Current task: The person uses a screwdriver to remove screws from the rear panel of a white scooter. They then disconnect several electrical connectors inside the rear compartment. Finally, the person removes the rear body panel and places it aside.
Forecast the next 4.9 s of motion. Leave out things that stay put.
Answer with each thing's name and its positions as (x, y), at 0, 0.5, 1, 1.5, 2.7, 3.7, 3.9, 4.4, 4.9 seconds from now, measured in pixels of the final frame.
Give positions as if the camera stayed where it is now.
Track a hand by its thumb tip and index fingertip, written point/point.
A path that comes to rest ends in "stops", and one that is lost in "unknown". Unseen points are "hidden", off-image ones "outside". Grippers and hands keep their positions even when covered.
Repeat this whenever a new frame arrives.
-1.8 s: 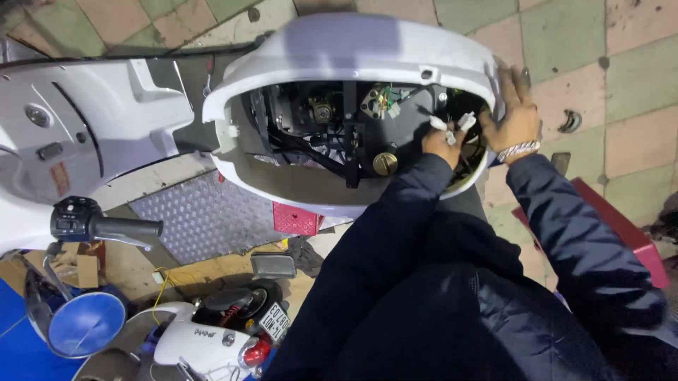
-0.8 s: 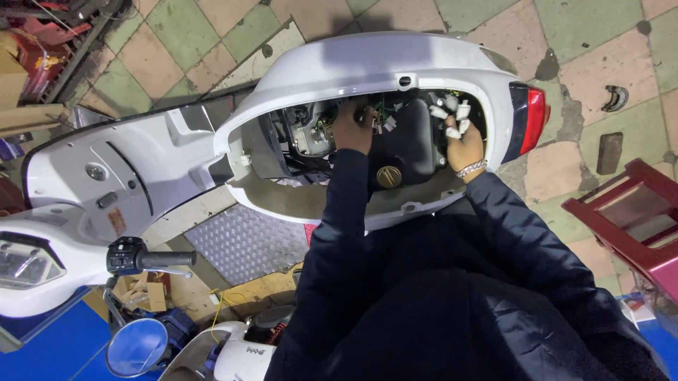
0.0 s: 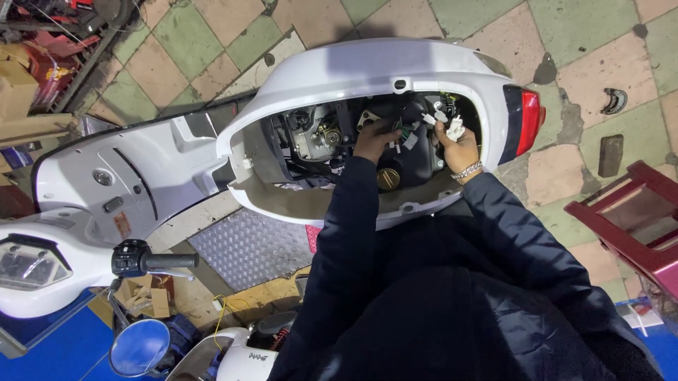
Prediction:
bundle of white plug connectors on black wires: (450, 126) (451, 125) (449, 123) (448, 126) (448, 125) (437, 125) stops
wiring harness with green wires and white connectors: (406, 134) (403, 136) (396, 124) (402, 132) (399, 125) (398, 125) (398, 123) (394, 119) (393, 119)
left hand: (402, 128)/(391, 117) (405, 122)/(394, 119) (421, 119)/(405, 111) (405, 118)/(401, 115) (417, 130)/(409, 117) (410, 125)/(403, 119) (411, 126)/(406, 121) (423, 110)/(406, 113) (421, 114)/(411, 121)
right hand: (435, 122)/(435, 140) (438, 126)/(440, 137) (437, 124)/(440, 130) (432, 124)/(437, 135) (428, 121)/(435, 131) (411, 127)/(420, 132) (419, 127)/(426, 135) (421, 124)/(423, 131) (422, 116)/(428, 133)

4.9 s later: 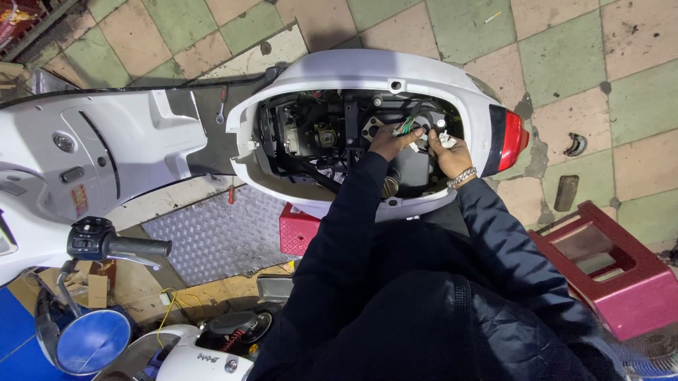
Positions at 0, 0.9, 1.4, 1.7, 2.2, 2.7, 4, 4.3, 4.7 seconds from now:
left hand: (431, 129)/(417, 134) (423, 131)/(412, 129) (415, 132)/(410, 133) (411, 134)/(405, 125) (407, 134)/(403, 126) (400, 128)/(403, 127) (416, 127)/(409, 122) stops
right hand: (429, 131)/(431, 148) (421, 133)/(424, 139) (425, 133)/(426, 140) (424, 139)/(425, 141) (425, 140)/(427, 139) (426, 141)/(429, 135) (429, 139)/(430, 141) stops

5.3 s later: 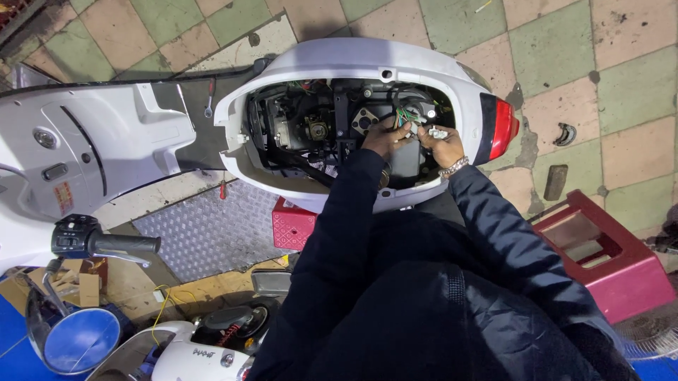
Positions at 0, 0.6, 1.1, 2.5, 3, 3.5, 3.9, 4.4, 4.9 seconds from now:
bundle of white plug connectors on black wires: (435, 132) (439, 119) (431, 117) (435, 125) (432, 129) (434, 133) (432, 136) stops
left hand: (414, 122)/(408, 118) (390, 118)/(377, 112) (428, 116)/(421, 111) (411, 120)/(397, 118) (406, 120)/(397, 119) (404, 115)/(389, 115) (406, 113)/(389, 116) (413, 110)/(396, 115) (419, 119)/(404, 120)
right hand: (415, 127)/(419, 135) (430, 104)/(435, 109) (434, 97)/(441, 107) (421, 122)/(422, 125) (416, 126)/(417, 132) (415, 133)/(424, 130) (414, 135)/(423, 130) stops

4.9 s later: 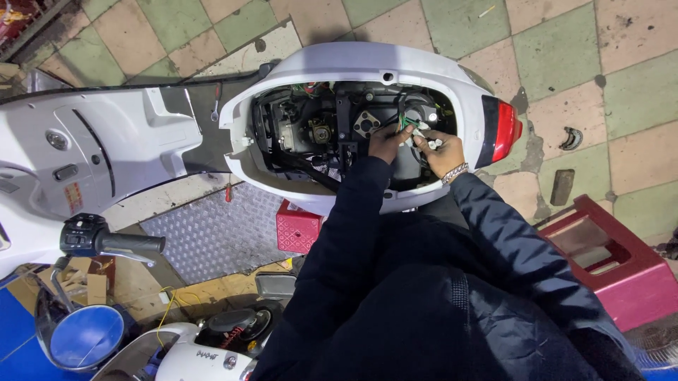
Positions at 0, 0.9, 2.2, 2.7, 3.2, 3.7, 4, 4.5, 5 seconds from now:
bundle of white plug connectors on black wires: (431, 142) (433, 145) (444, 117) (443, 114) (436, 118) (442, 131) (435, 134) (438, 136) (436, 140)
wiring harness with green wires and white connectors: (408, 125) (409, 134) (410, 112) (407, 114) (407, 114) (409, 117) (410, 118) (416, 120) (421, 118)
left hand: (420, 123)/(405, 123) (408, 138)/(403, 133) (416, 118)/(398, 114) (411, 120)/(392, 114) (411, 122)/(395, 115) (414, 123)/(397, 114) (418, 125)/(405, 118) (419, 133)/(410, 122) (418, 129)/(415, 126)
right hand: (414, 136)/(419, 132) (419, 141)/(424, 135) (450, 123)/(448, 116) (454, 121)/(452, 109) (440, 119)/(444, 117) (433, 135)/(435, 124) (428, 140)/(428, 130) (431, 137)/(433, 134) (429, 139)/(430, 138)

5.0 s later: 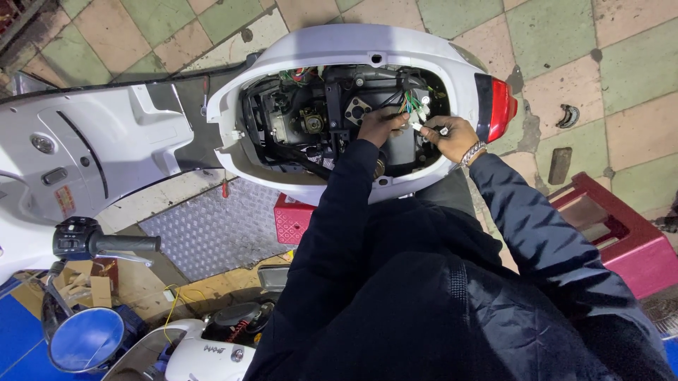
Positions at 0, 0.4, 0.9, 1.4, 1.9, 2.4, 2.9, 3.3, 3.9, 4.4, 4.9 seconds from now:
bundle of white plug connectors on black wires: (428, 128) (428, 127) (428, 127) (431, 121) (430, 121) (429, 118) (433, 119) (440, 123) (428, 122) (426, 111) (429, 114)
wiring harness with green wires and white connectors: (412, 106) (413, 105) (414, 104) (422, 96) (420, 96) (422, 96) (423, 97) (424, 99) (417, 96) (413, 94) (409, 106)
left hand: (409, 117)/(406, 114) (405, 113)/(402, 110) (409, 108)/(405, 107) (420, 104)/(415, 106) (420, 106)/(416, 108) (421, 102)/(416, 108) (419, 111)/(417, 111) (418, 105)/(413, 109) (428, 125)/(426, 116) (421, 108)/(413, 107) (397, 107)/(384, 98)
right hand: (420, 128)/(422, 126) (422, 127)/(422, 126) (423, 127)/(424, 124) (425, 121)/(428, 121) (425, 120)/(428, 120) (427, 116)/(431, 117) (427, 116)/(430, 118) (432, 138)/(435, 118) (425, 130)/(430, 128) (435, 117)/(433, 108) (428, 119)/(435, 121)

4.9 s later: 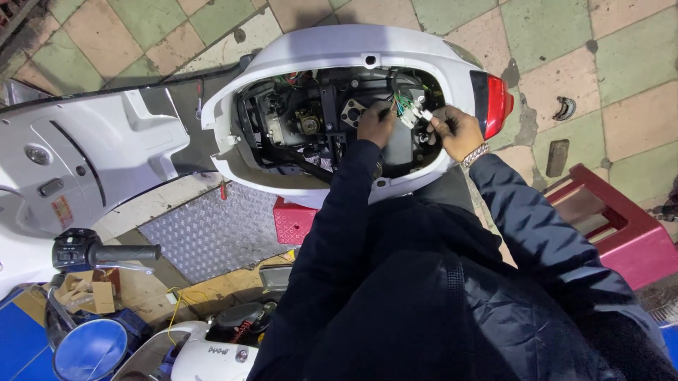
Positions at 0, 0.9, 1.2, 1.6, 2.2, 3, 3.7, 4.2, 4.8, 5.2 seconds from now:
bundle of white plug connectors on black wires: (426, 115) (421, 123) (423, 120) (420, 117) (418, 118) (410, 109) (405, 116) (411, 105) stops
left hand: (393, 108)/(380, 99) (413, 113)/(405, 115) (415, 107)/(409, 111) (410, 106)/(404, 107) (411, 104)/(403, 110) (386, 105)/(387, 105) (381, 110)/(380, 103) (383, 101)/(388, 99) (473, 157)/(472, 148) (479, 134)/(477, 130)
right hand: (425, 120)/(432, 122) (424, 125)/(433, 127) (424, 124)/(434, 128) (420, 124)/(431, 126) (417, 123)/(425, 125) (436, 174)/(439, 154) (441, 166)/(435, 161) (438, 169)/(436, 164) (431, 167)/(439, 160) (436, 162)/(437, 153)

